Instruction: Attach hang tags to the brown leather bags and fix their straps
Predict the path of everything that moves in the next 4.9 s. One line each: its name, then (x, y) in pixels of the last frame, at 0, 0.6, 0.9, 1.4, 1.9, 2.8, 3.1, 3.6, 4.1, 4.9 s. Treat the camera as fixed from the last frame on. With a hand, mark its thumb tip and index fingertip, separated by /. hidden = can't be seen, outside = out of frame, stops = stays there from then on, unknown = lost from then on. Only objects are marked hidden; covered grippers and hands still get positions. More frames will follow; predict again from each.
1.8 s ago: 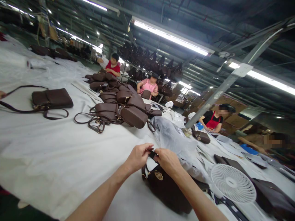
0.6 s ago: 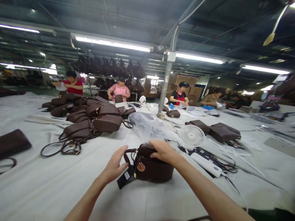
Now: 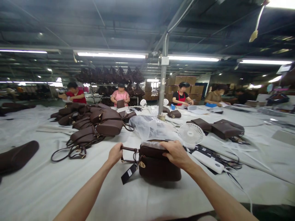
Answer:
brown leather bag with strap, gold charm and black tag: (159, 163) (152, 175) (150, 167) (151, 168) (152, 179) (132, 168) (130, 172) (133, 172) (133, 169) (131, 167)
left hand: (122, 151)/(124, 150) (141, 128)/(144, 123) (141, 129)/(144, 121) (134, 128)/(132, 130) (142, 129)/(139, 129) (131, 158)/(132, 153) (134, 149)/(133, 149) (133, 157)/(134, 152) (120, 121)/(122, 127) (134, 124)/(135, 131)
right hand: (166, 153)/(160, 145) (159, 146)/(160, 131) (155, 123)/(156, 123) unknown

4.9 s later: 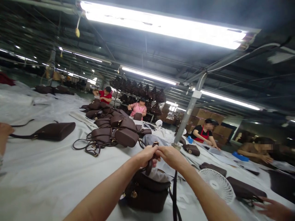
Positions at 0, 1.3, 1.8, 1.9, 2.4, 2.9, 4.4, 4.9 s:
brown leather bag with strap, gold charm and black tag: (148, 192) (146, 192) (146, 189) (146, 189) (152, 188) (157, 185) (149, 191) (143, 190)
white paper strip: hidden hidden hidden hidden hidden hidden (169, 184) (157, 175)
left hand: (161, 145)/(159, 152) (148, 139)/(147, 146) (159, 150)/(155, 150) (160, 167)/(161, 156) (162, 166)/(159, 165) (158, 162)/(150, 163) (157, 161)/(152, 160) (158, 164)/(157, 165)
right hand: (157, 151)/(159, 158) (156, 163)/(151, 162) (159, 156)/(159, 159) (159, 155)/(157, 150) (165, 156)/(163, 154) (171, 200)/(172, 194) (173, 185)/(166, 189) (156, 178)/(156, 193)

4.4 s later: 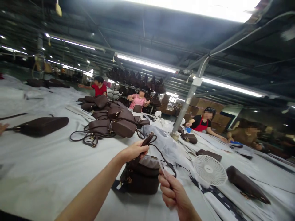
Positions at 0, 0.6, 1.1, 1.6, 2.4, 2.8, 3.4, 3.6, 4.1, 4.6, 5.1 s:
brown leather bag with strap, gold charm and black tag: (142, 177) (136, 177) (139, 178) (137, 179) (135, 180) (136, 179) (138, 179) (136, 179) (139, 178) stops
white paper strip: (162, 170) (150, 163) (150, 159) (148, 146) (146, 147) (147, 156) (149, 153) (148, 148) (146, 143) (149, 147) (146, 147)
left hand: (150, 149)/(146, 148) (151, 153)/(150, 153) (148, 152)/(149, 151) (148, 161)/(157, 144) (150, 159)/(154, 151) (145, 150)/(144, 153) (149, 157)/(151, 158) (147, 147)/(148, 152) (144, 144)/(146, 150) (147, 148)/(150, 150) (147, 147)/(148, 149)
right hand: (166, 171)/(159, 174) (149, 165)/(149, 179) (148, 159)/(152, 165) (148, 150)/(147, 154) (149, 148)/(144, 163) (145, 157)/(147, 154) (147, 148)/(148, 152) (146, 143)/(150, 145) (149, 142)/(149, 142) (146, 145)/(150, 143) (147, 144)/(151, 147)

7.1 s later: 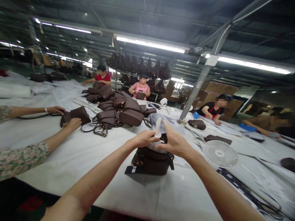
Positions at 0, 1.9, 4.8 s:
brown leather bag with strap, gold charm and black tag: (153, 161) (154, 165) (157, 166)
white paper strip: (159, 128) (159, 177) hidden
left hand: (159, 140)/(160, 140) (152, 151)/(151, 152) (158, 166)/(157, 165)
right hand: (157, 142)/(161, 123) (168, 174)/(157, 169) (156, 158)/(157, 162)

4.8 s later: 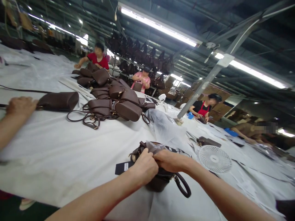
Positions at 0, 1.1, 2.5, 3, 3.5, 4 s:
brown leather bag with strap, gold charm and black tag: (157, 172) (159, 175) (167, 177) (168, 175) (163, 174) (166, 179)
left hand: (157, 171)/(155, 170) (159, 153)/(161, 149) (171, 173)/(175, 166) (172, 171)/(176, 166) (173, 168)/(173, 169) (172, 176)/(181, 173)
right hand: (156, 164)/(157, 169) (166, 152)/(162, 152) (175, 154)/(171, 142) (180, 153)/(176, 149) (170, 175)/(171, 169) (176, 172)/(177, 178)

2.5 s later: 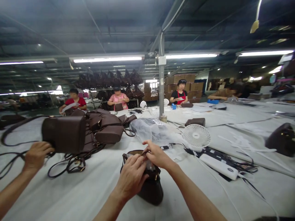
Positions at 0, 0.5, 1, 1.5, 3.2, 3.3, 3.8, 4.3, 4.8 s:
brown leather bag with strap, gold charm and black tag: (147, 181) (148, 179) (145, 181) (146, 184) (141, 184) (142, 183) (141, 184) (145, 182) (162, 194)
left hand: (148, 175)/(150, 167) (152, 173)/(153, 166) (151, 169)/(152, 170) (151, 177)/(157, 170) (158, 178)/(157, 180) (158, 180)/(157, 179) (159, 177)/(158, 176) unknown
right hand: (149, 155)/(142, 147) (151, 153)/(150, 150) (153, 177)/(153, 171) (152, 171)/(157, 177) (157, 186)/(164, 165) (159, 184)/(165, 170) (160, 179)/(162, 166) (152, 182)/(157, 176) (173, 183)/(174, 180)

